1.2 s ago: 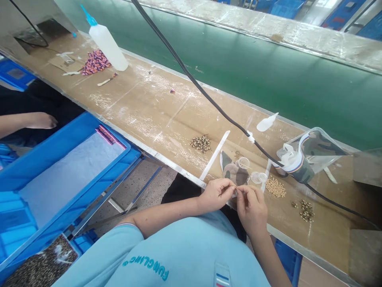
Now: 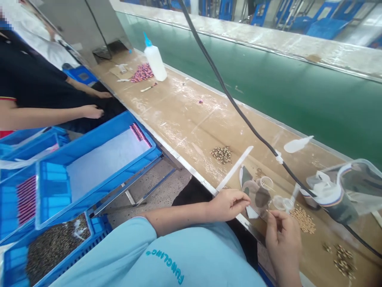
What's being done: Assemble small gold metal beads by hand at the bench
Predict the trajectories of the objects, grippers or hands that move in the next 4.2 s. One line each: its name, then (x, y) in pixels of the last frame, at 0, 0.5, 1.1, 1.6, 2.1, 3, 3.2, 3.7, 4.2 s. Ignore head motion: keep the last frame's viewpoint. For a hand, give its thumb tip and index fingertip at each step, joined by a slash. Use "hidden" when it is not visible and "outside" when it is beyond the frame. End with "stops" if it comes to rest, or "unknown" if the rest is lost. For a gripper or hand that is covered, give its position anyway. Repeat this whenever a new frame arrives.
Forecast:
small pale gold bead insert: (267, 211) (277, 214) (278, 215) (287, 215) (293, 214) (288, 204) (287, 204) (287, 205) (279, 210)
shiny gold metal bead cap: hidden hidden hidden hidden (226, 160) (254, 199) (254, 199) (254, 199) (257, 204)
left hand: (247, 202)/(250, 204) (212, 156)/(217, 152) (221, 162)/(221, 164) (218, 162)/(221, 166) (223, 161)/(226, 163) (255, 202)/(252, 200) (255, 202)/(252, 199) (256, 203)/(252, 200) (261, 206)/(254, 202)
right hand: (269, 215)/(267, 215) (278, 220)/(277, 219) (280, 220)/(279, 219) (288, 222)/(287, 221) (296, 215)/(293, 217) (293, 206)/(292, 209) (294, 207)/(292, 210) (294, 208)/(292, 209) (286, 213)/(282, 215)

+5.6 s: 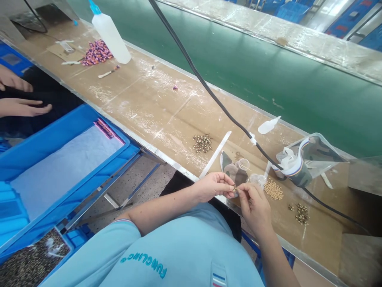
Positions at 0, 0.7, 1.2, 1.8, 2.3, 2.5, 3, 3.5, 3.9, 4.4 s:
shiny gold metal bead cap: (235, 187) (236, 191) (235, 191) (286, 206) hidden hidden hidden hidden hidden hidden
small pale gold bead insert: hidden hidden hidden hidden hidden (274, 199) (249, 195) (238, 190) stops
left hand: (238, 189)/(232, 185) (237, 191)/(235, 190) (235, 191)/(235, 192) (238, 195)/(237, 193) (238, 195)/(236, 193) (239, 196)/(237, 194) (241, 195)/(238, 194) (244, 192)/(238, 192) stops
right hand: (241, 190)/(237, 193) (239, 194)/(239, 194) (239, 196)/(238, 195) (289, 207)/(287, 211) (277, 202)/(274, 202) (276, 200)/(274, 201) (253, 199)/(250, 198) (242, 194)/(238, 191) stops

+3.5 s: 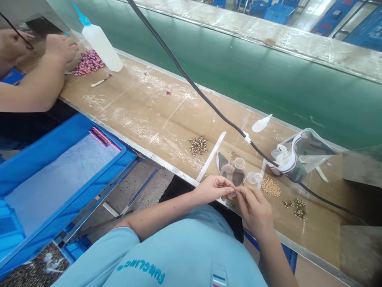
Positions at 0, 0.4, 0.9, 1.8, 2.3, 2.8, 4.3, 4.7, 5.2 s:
left hand: (240, 191)/(235, 192) (239, 190)/(234, 191) (238, 190)/(233, 190) (238, 189)/(233, 190) (237, 190)/(234, 191) (236, 188)/(233, 192) (233, 192)/(235, 197) stops

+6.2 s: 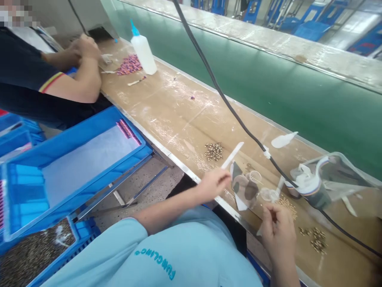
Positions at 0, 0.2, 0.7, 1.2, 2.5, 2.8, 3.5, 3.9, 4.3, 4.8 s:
small pale gold bead insert: (263, 206) (274, 205) (278, 201) (275, 198) (275, 197) (273, 196) (249, 198) (246, 197) stops
shiny gold metal bead cap: hidden hidden (209, 159) (208, 161) (243, 192) (244, 194) stops
left hand: (228, 180)/(230, 182) (211, 160)/(211, 160) (205, 160)/(209, 162) (204, 162)/(209, 163) (248, 194)/(241, 190) (248, 196)/(242, 193) stops
right hand: (265, 209)/(263, 210) (275, 207)/(271, 209) (282, 203)/(279, 204) (280, 199)/(278, 202) (279, 199)/(278, 200) (278, 198)/(277, 202) (254, 201)/(252, 204) (249, 199)/(247, 203) (248, 199)/(245, 203) (249, 202)/(248, 203)

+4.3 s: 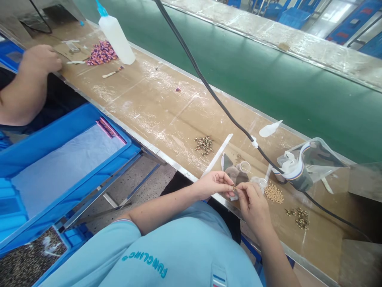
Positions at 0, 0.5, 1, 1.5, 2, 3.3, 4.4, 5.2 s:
shiny gold metal bead cap: (234, 187) (235, 188) (234, 192) (239, 195) (286, 208) hidden hidden hidden
small pale gold bead insert: hidden hidden hidden hidden hidden (253, 195) (238, 191) (237, 192)
left hand: (237, 189)/(231, 186) (237, 189)/(231, 186) (235, 192)/(231, 191) (238, 197)/(237, 192) (239, 197)/(237, 194) (240, 195)/(238, 194) (241, 193)/(237, 194) (236, 193)/(237, 194)
right hand: (239, 189)/(237, 193) (240, 192)/(239, 193) (240, 197)/(236, 194) (245, 199)/(242, 200) (290, 211)/(288, 212) (256, 197)/(254, 198) (241, 195)/(237, 194) (240, 195)/(237, 194)

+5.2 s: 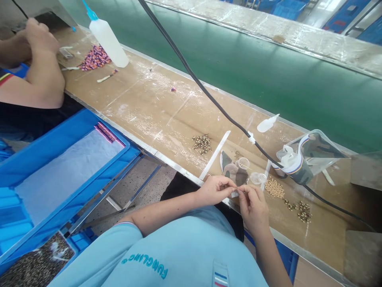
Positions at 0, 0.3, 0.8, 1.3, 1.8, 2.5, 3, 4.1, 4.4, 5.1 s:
small pale gold bead insert: (237, 189) (237, 188) (243, 189) (258, 189) (264, 181) (261, 179) (264, 181) (237, 187) stops
shiny gold metal bead cap: hidden hidden hidden hidden (219, 167) (222, 170) (233, 180) (234, 187) stops
left hand: (236, 190)/(237, 191) (236, 189)/(237, 191) (227, 184)/(230, 185) (200, 155)/(202, 155) (218, 169)/(219, 169) (223, 171)/(222, 172) (234, 181)/(232, 179) (238, 188)/(233, 183) stops
right hand: (240, 191)/(236, 191) (241, 190)/(237, 192) (246, 190)/(244, 191) (259, 191)/(257, 192) (267, 182)/(266, 183) (265, 180)/(266, 184) (269, 182)/(267, 184) (240, 188)/(239, 192) (240, 188)/(238, 191) (239, 192)/(239, 192)

